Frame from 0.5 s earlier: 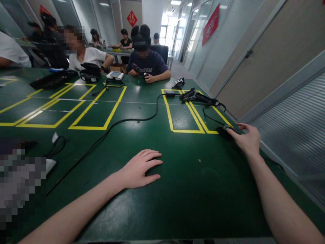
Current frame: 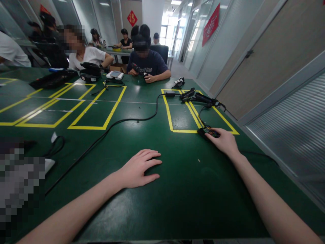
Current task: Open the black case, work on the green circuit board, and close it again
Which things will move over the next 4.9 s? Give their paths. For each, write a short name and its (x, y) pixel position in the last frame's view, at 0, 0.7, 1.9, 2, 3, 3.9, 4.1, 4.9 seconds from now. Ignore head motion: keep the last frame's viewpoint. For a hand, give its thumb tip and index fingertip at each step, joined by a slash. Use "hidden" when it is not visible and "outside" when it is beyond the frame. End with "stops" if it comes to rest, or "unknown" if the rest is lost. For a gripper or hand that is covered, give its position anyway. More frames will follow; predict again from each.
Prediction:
green circuit board with power cord: (209, 142) (167, 168) (162, 156) (162, 157) (159, 165) stops
black case bottom half: (206, 148) (166, 183) (160, 172) (160, 172) (158, 167) stops
black case lid: (210, 140) (163, 156) (157, 146) stops
left hand: (158, 177)/(163, 164) (159, 177)/(162, 159) (146, 156)/(147, 156) (144, 157)/(144, 158) (142, 165)/(137, 166) (145, 163)/(144, 166) (146, 160)/(143, 167) (146, 161)/(147, 158)

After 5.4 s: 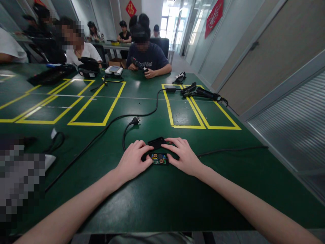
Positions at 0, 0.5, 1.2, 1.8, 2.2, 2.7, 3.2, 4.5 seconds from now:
green circuit board with power cord: (159, 159) (159, 160) (160, 162) (159, 161) (160, 161) (160, 161) (163, 166) (162, 164)
black case bottom half: (159, 161) (159, 162) (160, 164) (159, 164) (160, 164) (160, 164) (163, 168) (162, 165)
black case lid: (157, 143) (159, 149) (159, 154) (159, 158) (160, 158) (160, 159) (163, 163) (162, 162)
left hand: (147, 156)/(153, 150) (148, 156)/(154, 153) (147, 156)/(142, 163) (150, 166)/(154, 155) (151, 166)/(154, 159) (152, 166)/(156, 161) (157, 169)/(159, 161) (165, 169)/(158, 162)
right hand: (169, 153)/(160, 146) (169, 151)/(163, 142) (170, 157)/(163, 156) (168, 166)/(165, 163) (168, 166)/(165, 162) (167, 168)/(164, 162) (166, 171)/(161, 159) (172, 161)/(159, 157)

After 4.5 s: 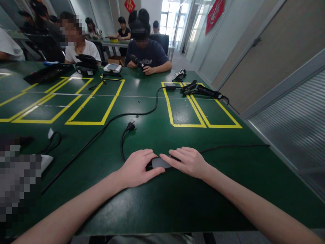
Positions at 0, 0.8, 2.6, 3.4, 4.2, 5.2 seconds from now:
green circuit board with power cord: (161, 164) (162, 160) hidden (228, 127) hidden (166, 161)
black case bottom half: (161, 165) (162, 162) hidden (228, 130) hidden (171, 175)
black case lid: (161, 162) (162, 158) hidden (235, 126) hidden (163, 149)
left hand: (165, 169)/(158, 162) (162, 166)/(155, 160) (159, 174)/(163, 164) (159, 173)/(162, 164) (159, 173)/(163, 164) (161, 175)/(166, 151)
right hand: (172, 160)/(159, 157) (166, 166)/(159, 154) unknown

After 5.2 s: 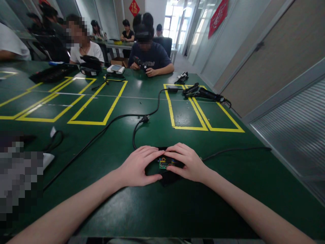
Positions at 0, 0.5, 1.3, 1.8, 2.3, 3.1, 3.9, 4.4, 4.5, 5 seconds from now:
green circuit board with power cord: (167, 163) (166, 163) (166, 161) (163, 158) (160, 155) (160, 155) (161, 162) stops
black case bottom half: (171, 178) (167, 177) (164, 173) (165, 170) (165, 167) (163, 167) (162, 165) stops
left hand: (161, 177)/(166, 153) (156, 172)/(165, 153) (154, 160)/(160, 163) (151, 157)/(155, 158) (155, 158)/(156, 147) (148, 154)/(150, 153) (148, 161)/(149, 162) (149, 161)/(148, 161) (149, 161)/(148, 161) (152, 160)/(153, 160)
right hand: (165, 170)/(160, 157) (168, 165)/(164, 161) (166, 165)/(165, 161) (167, 162)/(165, 157) (167, 160)/(162, 153) (174, 155)/(173, 156) (173, 163)/(173, 162) (173, 156)/(176, 162) stops

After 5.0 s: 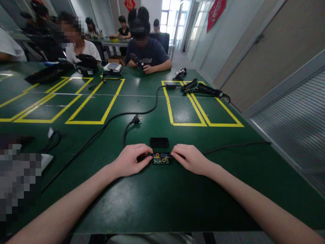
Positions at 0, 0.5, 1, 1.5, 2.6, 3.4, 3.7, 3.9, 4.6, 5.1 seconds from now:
black case lid: (159, 142) (159, 142) (159, 142) (159, 142) (161, 158) (160, 156) (163, 160) (163, 159) (162, 160) (158, 159)
left hand: (151, 157)/(152, 158) (152, 159)/(152, 159) (149, 155)/(149, 158) (151, 150)/(150, 140) (150, 157)/(154, 156) (152, 164)/(159, 154) (153, 162)/(160, 156) (155, 162)/(161, 154) (165, 170)/(162, 154) (164, 166)/(160, 159)
right hand: (171, 153)/(174, 160) (170, 155)/(174, 160) (171, 154)/(173, 156) (173, 144)/(169, 142) (169, 168)/(167, 159) (167, 165)/(167, 157) (164, 170)/(161, 157) (165, 167)/(161, 157) (166, 165)/(161, 157) (169, 164)/(162, 162)

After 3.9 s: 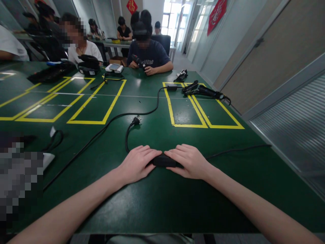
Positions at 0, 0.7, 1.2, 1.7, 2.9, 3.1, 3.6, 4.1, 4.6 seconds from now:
green circuit board with power cord: (164, 161) (163, 162) (161, 162) (162, 160) (227, 114) (240, 114) (263, 114) (228, 125) (224, 127)
black case bottom half: (164, 163) (163, 165) (161, 163) (162, 163) (227, 116) (240, 116) (263, 116) (228, 127) (225, 130)
black case lid: (164, 159) (163, 160) (160, 160) (163, 158) (227, 112) (240, 112) (263, 112) (228, 123) (230, 126)
left hand: (156, 162)/(162, 155) (166, 171)/(163, 154) (166, 167)/(161, 159) (164, 166)/(159, 157) (158, 163)/(165, 155) (158, 163)/(164, 158) (158, 164)/(164, 161) stops
right hand: (166, 167)/(162, 157) (167, 166)/(162, 157) (170, 165)/(163, 162) (165, 168)/(162, 157) (223, 115)/(225, 110) unknown

